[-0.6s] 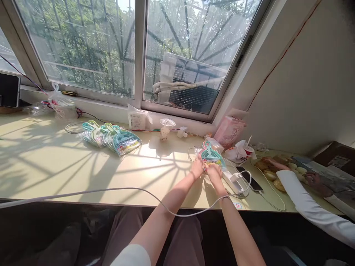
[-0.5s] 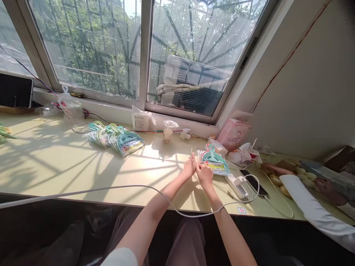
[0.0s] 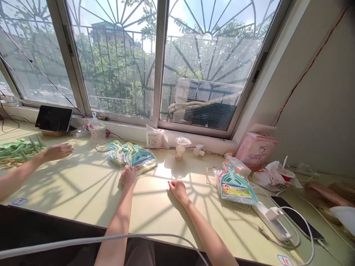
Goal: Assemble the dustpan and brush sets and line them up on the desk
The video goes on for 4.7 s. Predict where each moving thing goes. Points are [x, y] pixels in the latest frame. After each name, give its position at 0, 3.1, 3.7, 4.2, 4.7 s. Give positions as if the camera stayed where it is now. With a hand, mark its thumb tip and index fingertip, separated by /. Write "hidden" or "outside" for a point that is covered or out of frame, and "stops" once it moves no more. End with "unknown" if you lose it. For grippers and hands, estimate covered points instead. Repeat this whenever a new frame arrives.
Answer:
teal dustpan: [143, 159] [181, 162] [174, 170] [187, 161] [177, 161]
teal hand brush: [143, 160] [182, 166] [175, 174] [187, 165] [179, 160]
right hand: [169, 182]/[171, 193] [185, 168]/[187, 175] [180, 175]/[184, 178] [191, 167]/[191, 173] [183, 171]/[185, 168]

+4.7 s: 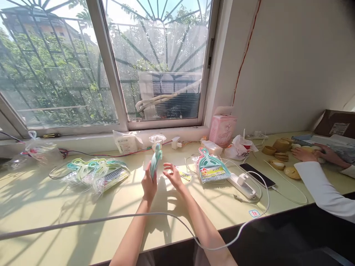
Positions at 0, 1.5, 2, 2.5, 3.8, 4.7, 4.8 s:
teal dustpan: [155, 163] [148, 179] [149, 181] [150, 175] [165, 179] [147, 168] [148, 168]
teal hand brush: [156, 161] [174, 188] [175, 190] [157, 187] [165, 180] [149, 169] [149, 169]
yellow printed label card: [186, 177] [186, 177] [186, 177] [186, 177] [186, 177] [186, 177] [179, 173]
left hand: [155, 170]/[152, 163] [137, 175]/[136, 176] [137, 175]/[136, 176] [147, 168]/[147, 168] [162, 172]/[162, 174] [148, 171]/[143, 168] [147, 171]/[143, 168]
right hand: [161, 171]/[163, 167] [168, 182]/[172, 179] [174, 177]/[171, 178] [163, 175]/[159, 171] [169, 168]/[166, 165] [175, 173]/[173, 176] [173, 174]/[170, 177]

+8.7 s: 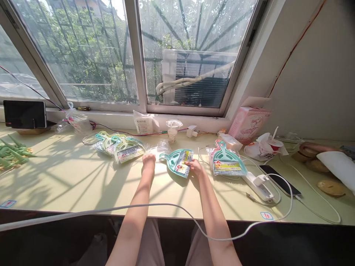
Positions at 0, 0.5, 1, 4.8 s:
teal dustpan: [179, 161] [182, 160] [181, 161] [151, 170]
teal hand brush: [179, 162] [183, 160] [182, 161] [153, 170]
yellow printed label card: [184, 163] [188, 161] [187, 162] [163, 171]
right hand: [182, 164]/[186, 159] [185, 162]/[188, 158] [185, 163]/[188, 159] [161, 168]/[162, 162]

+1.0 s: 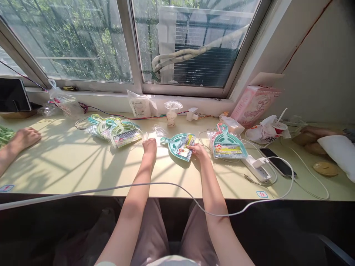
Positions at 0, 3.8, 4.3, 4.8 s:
teal dustpan: [180, 146] [149, 154] [153, 156] [168, 141]
teal hand brush: [181, 146] [151, 154] [155, 156] [168, 142]
yellow printed label card: [186, 146] [162, 156] [163, 160] [173, 150]
right hand: [185, 147]/[187, 143] [159, 153]/[160, 147] [163, 144]/[165, 142] [177, 138]/[176, 140]

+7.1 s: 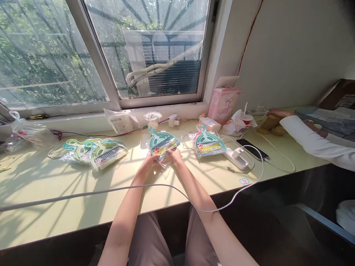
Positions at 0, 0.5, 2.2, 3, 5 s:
teal dustpan: [163, 143] [150, 144] [158, 147] [157, 142] hidden
teal hand brush: [163, 144] [151, 145] [159, 148] [157, 142] hidden
yellow printed label card: [166, 150] [153, 149] [159, 154] [157, 149] hidden
clear plastic bag: [165, 155] [153, 147] [158, 151] [157, 146] hidden
left hand: [161, 154]/[160, 149] [145, 154]/[145, 148] [153, 154]/[149, 143] [151, 146]/[148, 144] [129, 153]/[129, 150]
right hand: [164, 147]/[168, 146] [168, 149]/[162, 144] [167, 148]/[170, 148] [156, 149]/[160, 149] unknown

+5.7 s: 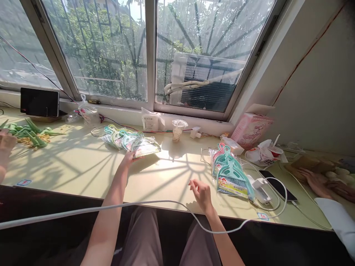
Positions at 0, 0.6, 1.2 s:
bagged lime-green dustpan and brush set: [145, 148] [172, 145] [170, 146]
left hand: [138, 147]/[138, 146] [165, 150]/[162, 146] [165, 153]/[166, 147]
right hand: [190, 178]/[188, 186] [172, 154]/[168, 156] [177, 149]/[177, 151]

